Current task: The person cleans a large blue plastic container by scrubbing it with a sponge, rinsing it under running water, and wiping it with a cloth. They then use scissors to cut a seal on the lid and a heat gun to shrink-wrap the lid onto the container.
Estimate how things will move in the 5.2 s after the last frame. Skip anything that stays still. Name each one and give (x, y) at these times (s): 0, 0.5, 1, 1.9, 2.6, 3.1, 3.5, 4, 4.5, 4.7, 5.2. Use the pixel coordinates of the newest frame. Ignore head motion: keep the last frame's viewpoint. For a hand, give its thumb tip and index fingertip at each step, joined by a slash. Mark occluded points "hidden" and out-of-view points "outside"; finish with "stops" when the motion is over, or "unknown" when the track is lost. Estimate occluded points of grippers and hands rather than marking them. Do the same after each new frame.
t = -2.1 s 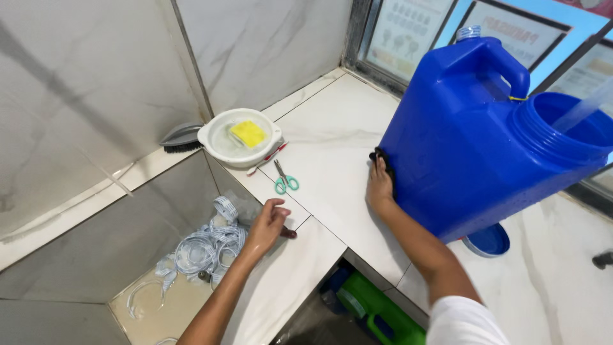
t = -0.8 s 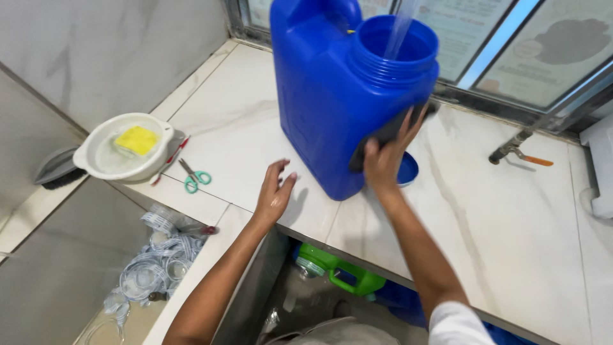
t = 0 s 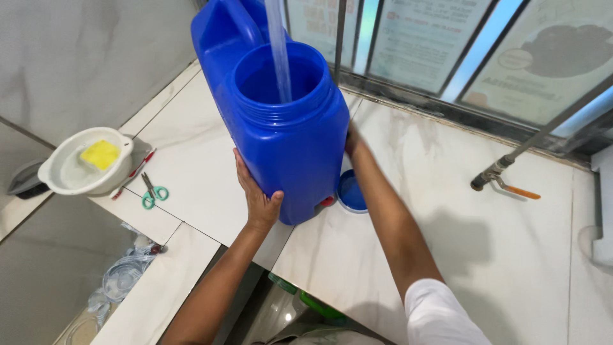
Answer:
dark blue plastic jerrycan: (278, 120) (278, 110) (273, 109) (270, 135) (270, 135) (269, 122) (266, 116) (261, 120) (273, 110) (273, 103) (284, 111)
black and blue cloth: hidden hidden hidden (302, 205) (258, 184) (227, 134) (244, 46) (245, 60) (232, 72) (246, 3) (248, 142)
left hand: (283, 193)/(240, 154) (282, 188)/(239, 153) (279, 192)/(235, 156) (265, 210)/(245, 184) (269, 187)/(256, 174) (240, 153)/(224, 117) (264, 54)/(273, 45) (255, 73)/(261, 53) (226, 65)/(248, 58) (236, 2)/(255, 12) (248, 144)/(250, 134)
right hand: (336, 89)/(321, 93) (277, 29)/(275, 16) (300, 92)/(288, 94) (278, 214)/(291, 197) (326, 194)/(332, 174) (343, 159)/(361, 123) (349, 161)/(369, 128) (352, 165)/(371, 131) (363, 165)/(384, 135) (366, 165)/(378, 138) (363, 163)/(379, 141)

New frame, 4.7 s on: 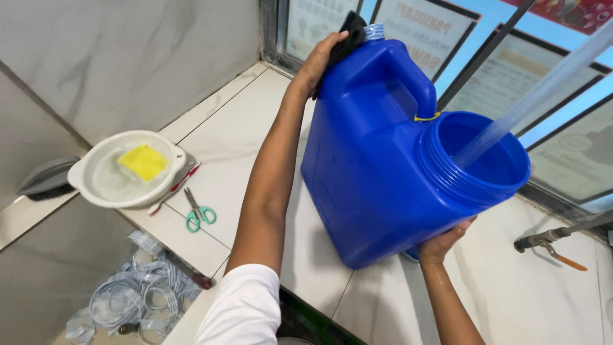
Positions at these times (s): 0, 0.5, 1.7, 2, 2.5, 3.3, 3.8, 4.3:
dark blue plastic jerrycan: (397, 153) (407, 163) (393, 161) stops
round blue screw lid: (410, 254) (410, 254) (410, 254) (427, 235) (416, 291) (318, 248) (280, 284) (171, 316)
black and blue cloth: (345, 38) (303, 173) (532, 333) (523, 312) (427, 219) (461, 301) outside (319, 272)
left hand: (339, 36)/(349, 48) (303, 174)/(299, 162) (463, 333)/(456, 314) (431, 255)/(415, 212) (414, 317)/(395, 267) (324, 252)/(305, 226) (278, 295)/(272, 251) (160, 342)/(169, 282)
right hand: (468, 224)/(467, 195) (459, 221)/(469, 198) (558, 296)/(591, 296) (482, 281)/(507, 278) (384, 207)/(387, 188) (424, 290)/(426, 268) (420, 320)/(432, 300) (307, 245)/(316, 225)

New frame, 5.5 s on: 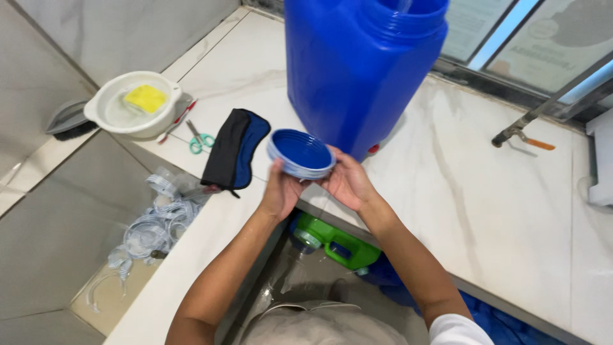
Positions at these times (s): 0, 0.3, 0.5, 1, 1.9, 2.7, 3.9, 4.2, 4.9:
round blue screw lid: (302, 153) (287, 128) (272, 122) (255, 100) outside outside outside stops
left hand: (282, 156)/(295, 140) (246, 131)/(280, 116) (233, 129)/(265, 110) (219, 107)/(245, 82) outside outside outside stops
right hand: (336, 151)/(318, 146) (405, 124)/(393, 130) (396, 92)/(392, 80) (363, 81)/(362, 70) (367, 69)/(367, 57) (390, 99)/(382, 73) (368, 67)/(371, 54) (376, 60)/(376, 51) (371, 67)/(373, 55)

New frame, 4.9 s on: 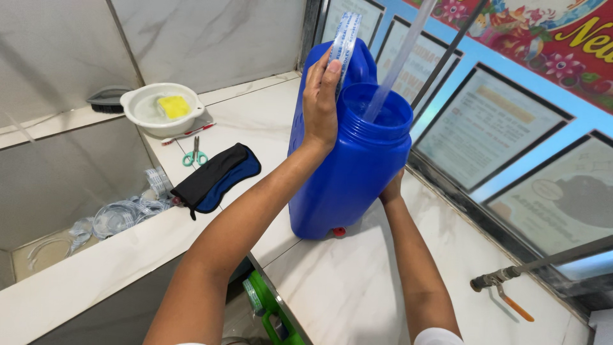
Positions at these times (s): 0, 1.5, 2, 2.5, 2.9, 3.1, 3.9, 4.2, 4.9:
round blue screw lid: (344, 50) (347, 49) (350, 50) (347, 50) (348, 50) (349, 48) (356, 53) (385, 102) (378, 106)
left hand: (334, 64)/(335, 47) (336, 65)/(338, 48) (340, 67)/(340, 47) (337, 67)/(338, 47) (338, 67)/(339, 46) (338, 67)/(339, 46) (350, 71)/(343, 45) (393, 132)/(388, 99) (403, 139)/(383, 110)
right hand: (369, 159)/(374, 150) (365, 176)/(374, 165) (366, 178)/(374, 166) (374, 206)/(391, 182) (365, 188)/(388, 170) (365, 185)/(378, 166) (389, 185)/(393, 174) (415, 96)/(398, 82) (401, 94)/(381, 82)

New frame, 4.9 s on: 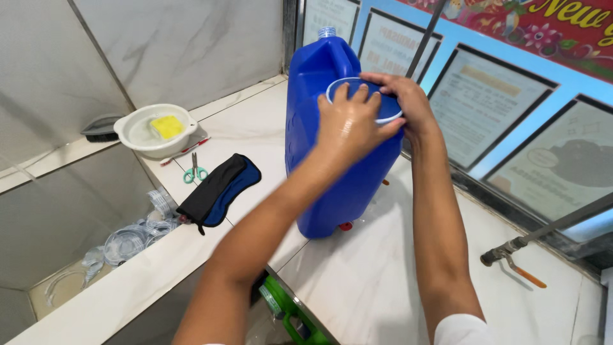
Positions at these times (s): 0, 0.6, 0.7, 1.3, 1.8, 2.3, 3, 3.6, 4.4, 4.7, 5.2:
dark blue plastic jerrycan: (343, 149) (343, 149) (343, 149) (337, 148) (329, 150) (335, 208) outside outside outside outside outside
round blue screw lid: (366, 101) (365, 103) (365, 104) (364, 108) (348, 107) (343, 158) outside outside outside hidden hidden
left hand: (394, 130)/(371, 104) (337, 81)/(316, 64) (342, 91)/(320, 73) (317, 84)/(329, 55) (343, 78)/(339, 69) (349, 149)/(344, 143) outside outside outside outside outside
right hand: (386, 87)/(365, 77) (401, 85)/(386, 80) (391, 84)/(372, 80) (410, 160)/(391, 149) (372, 210)/(351, 202) (362, 288)/(346, 271) outside outside unknown

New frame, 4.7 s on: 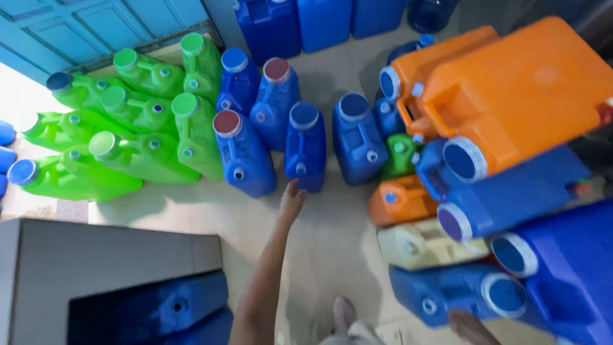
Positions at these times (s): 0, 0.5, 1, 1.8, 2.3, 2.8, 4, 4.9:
left hand: (309, 183)/(304, 168) (451, 302)/(458, 296) outside outside outside unknown
right hand: (442, 302)/(438, 302) outside outside outside outside unknown

